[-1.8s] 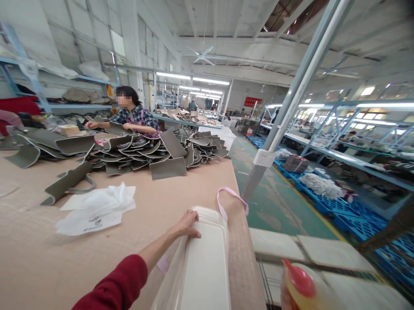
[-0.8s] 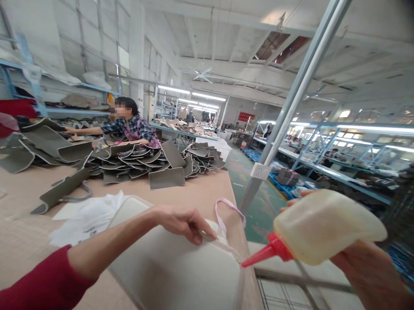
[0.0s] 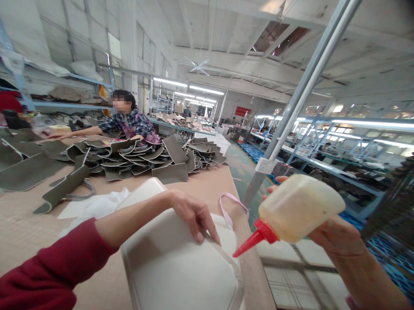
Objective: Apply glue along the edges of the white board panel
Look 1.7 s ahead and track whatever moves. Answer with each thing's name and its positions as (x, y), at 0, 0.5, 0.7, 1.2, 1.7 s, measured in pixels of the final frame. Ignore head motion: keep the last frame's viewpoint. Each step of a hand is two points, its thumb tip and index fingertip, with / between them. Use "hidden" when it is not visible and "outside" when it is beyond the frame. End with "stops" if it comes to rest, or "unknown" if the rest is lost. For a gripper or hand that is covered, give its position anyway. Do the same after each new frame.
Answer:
glue bottle with red nozzle: (296, 209) (294, 223) (296, 223) (296, 225) (299, 226)
white board panel: (178, 263) (177, 276) (181, 282) (182, 280) (178, 276)
left hand: (201, 251)/(222, 249) (204, 269)/(226, 268) (206, 273)/(231, 271) (210, 266)/(231, 265) (206, 259)/(226, 257)
right hand: (315, 214)/(283, 181) (318, 226)/(275, 189) (320, 227)/(277, 189) (318, 230)/(281, 192) (322, 237)/(281, 192)

